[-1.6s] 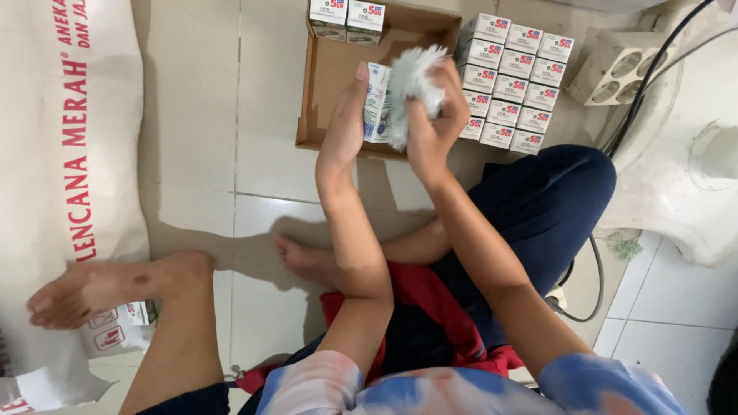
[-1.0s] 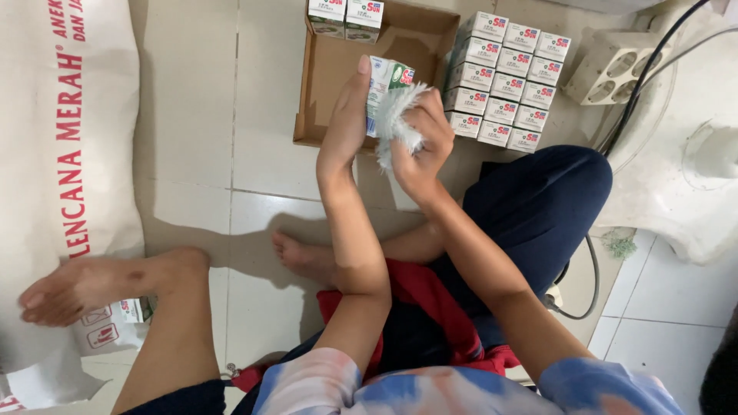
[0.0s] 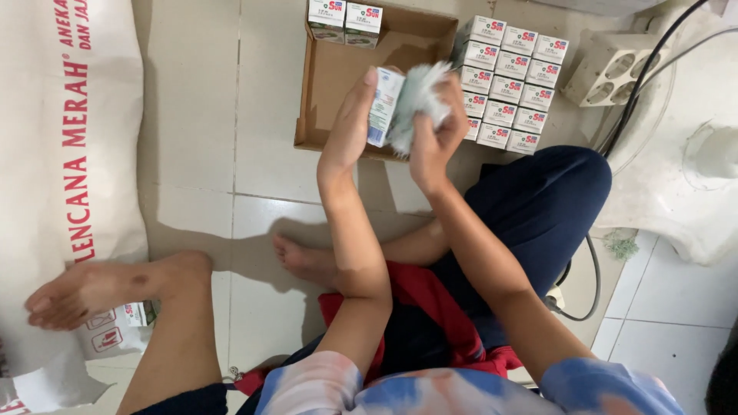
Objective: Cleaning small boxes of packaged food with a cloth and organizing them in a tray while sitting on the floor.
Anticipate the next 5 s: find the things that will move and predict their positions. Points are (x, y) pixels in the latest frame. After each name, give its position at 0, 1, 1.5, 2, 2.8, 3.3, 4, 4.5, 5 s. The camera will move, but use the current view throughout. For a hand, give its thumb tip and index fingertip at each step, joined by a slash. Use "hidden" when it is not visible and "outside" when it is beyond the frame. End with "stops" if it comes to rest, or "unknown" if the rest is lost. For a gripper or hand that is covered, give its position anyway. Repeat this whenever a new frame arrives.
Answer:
white fluffy cloth: (417, 101) (372, 124) (370, 121) (400, 105) (401, 122) (383, 137) (390, 131) (467, 101) (426, 143)
small green and white Sun carton: (386, 106) (377, 90) (368, 89) (369, 108) (373, 110) (380, 98) (382, 92) (389, 99) (383, 148)
left hand: (372, 71)/(405, 73) (357, 61)/(378, 67) (361, 68)/(371, 70) (369, 74)/(378, 73) (371, 77)/(378, 79) (377, 75)/(384, 79) (371, 60)/(382, 68) (414, 113)/(383, 54) (406, 179)/(420, 87)
right hand: (422, 110)/(425, 98) (367, 121)/(374, 125) (366, 127)/(374, 135) (387, 117)/(398, 129) (381, 124)/(397, 142) (377, 140)/(387, 147) (383, 133)/(397, 146) (467, 109)/(475, 105) (417, 153)/(431, 156)

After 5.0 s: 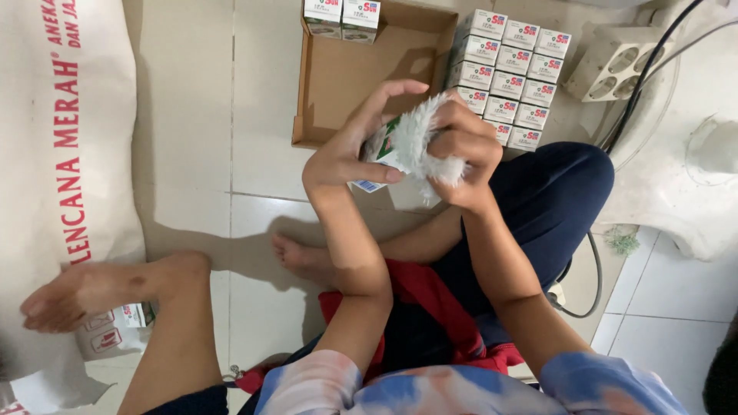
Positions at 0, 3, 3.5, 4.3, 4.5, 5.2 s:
white fluffy cloth: (427, 144) (338, 154) (345, 152) (356, 150) (359, 150) (350, 121)
small green and white Sun carton: (383, 150) hidden (325, 22) stops
small green and white Sun carton: (465, 124) (465, 124) (469, 122) (348, 190) (338, 224) (358, 99)
right hand: (418, 155)/(432, 157) (354, 154)/(344, 155) (343, 153)/(344, 148) (346, 155)/(347, 154) (355, 144)/(340, 135) (366, 131)/(353, 125)

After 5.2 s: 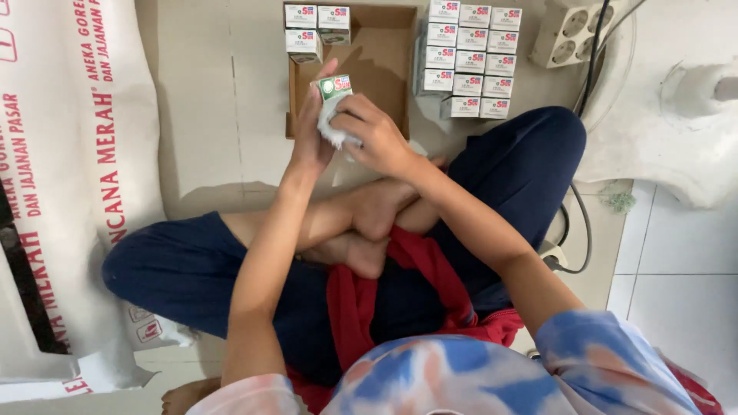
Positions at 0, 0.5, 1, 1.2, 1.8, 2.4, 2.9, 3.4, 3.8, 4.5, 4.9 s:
white fluffy cloth: (334, 122) (356, 83) (343, 125) (366, 76) (359, 81) (352, 121) (357, 93) (363, 92) (361, 124) (367, 110) (354, 101)
small green and white Sun carton: (334, 101) (343, 109) (342, 100) (350, 108) (347, 108) (346, 104) (345, 111) (347, 91) (366, 100) (355, 105) (348, 87)
left hand: (316, 88)/(339, 65) (319, 86)/(342, 75) (316, 79)/(342, 74) (327, 83)/(349, 77) (324, 84)/(350, 77) (318, 89)/(344, 75) (319, 87)/(344, 74) (319, 72)/(351, 60) (341, 78)/(374, 72) (336, 79)/(369, 72) (317, 60)/(364, 56)
right hand: (350, 130)/(337, 125) (359, 97)/(356, 99) (349, 125)/(346, 127) (369, 94)/(364, 90) (366, 94)/(356, 95) (354, 125)/(353, 125) (361, 106)/(354, 108) (375, 103)/(366, 100) (356, 146)/(356, 141) (363, 128)/(359, 122) (353, 120)/(348, 123)

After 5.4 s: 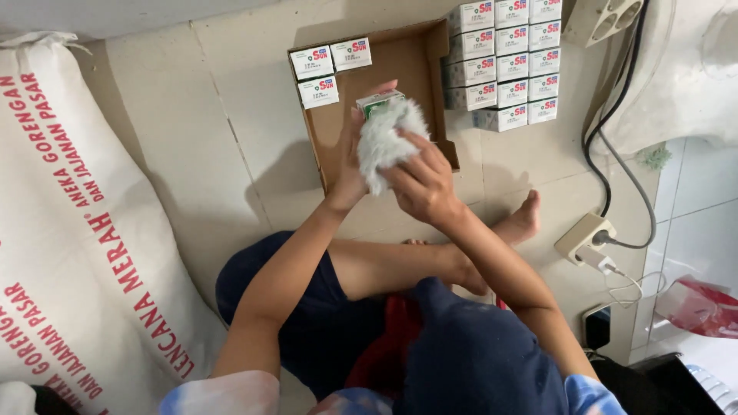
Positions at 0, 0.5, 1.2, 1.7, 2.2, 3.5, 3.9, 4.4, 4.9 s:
white fluffy cloth: (389, 141) (400, 148) (401, 161) (415, 143) (413, 148) (424, 141) (428, 160) (408, 160) (420, 126)
small green and white Sun carton: (379, 115) (381, 118) (389, 128) (392, 129) (392, 126) (390, 133) (400, 142) (391, 131) (391, 140)
left hand: (344, 110)/(391, 79) (353, 110)/(380, 84) (363, 112)/(398, 97) (365, 119)/(398, 90) (365, 114)/(397, 91) (369, 134)/(384, 101) (389, 171)/(392, 118) (364, 143)/(392, 105) (368, 128)/(398, 103)
right hand: (382, 173)/(384, 175) (413, 177)/(397, 174) (405, 190)/(397, 187) (419, 178)/(409, 174) (420, 180)/(407, 175) (425, 183)/(417, 175) (424, 206)/(421, 198) (403, 199)/(401, 185) (414, 174)/(409, 161)

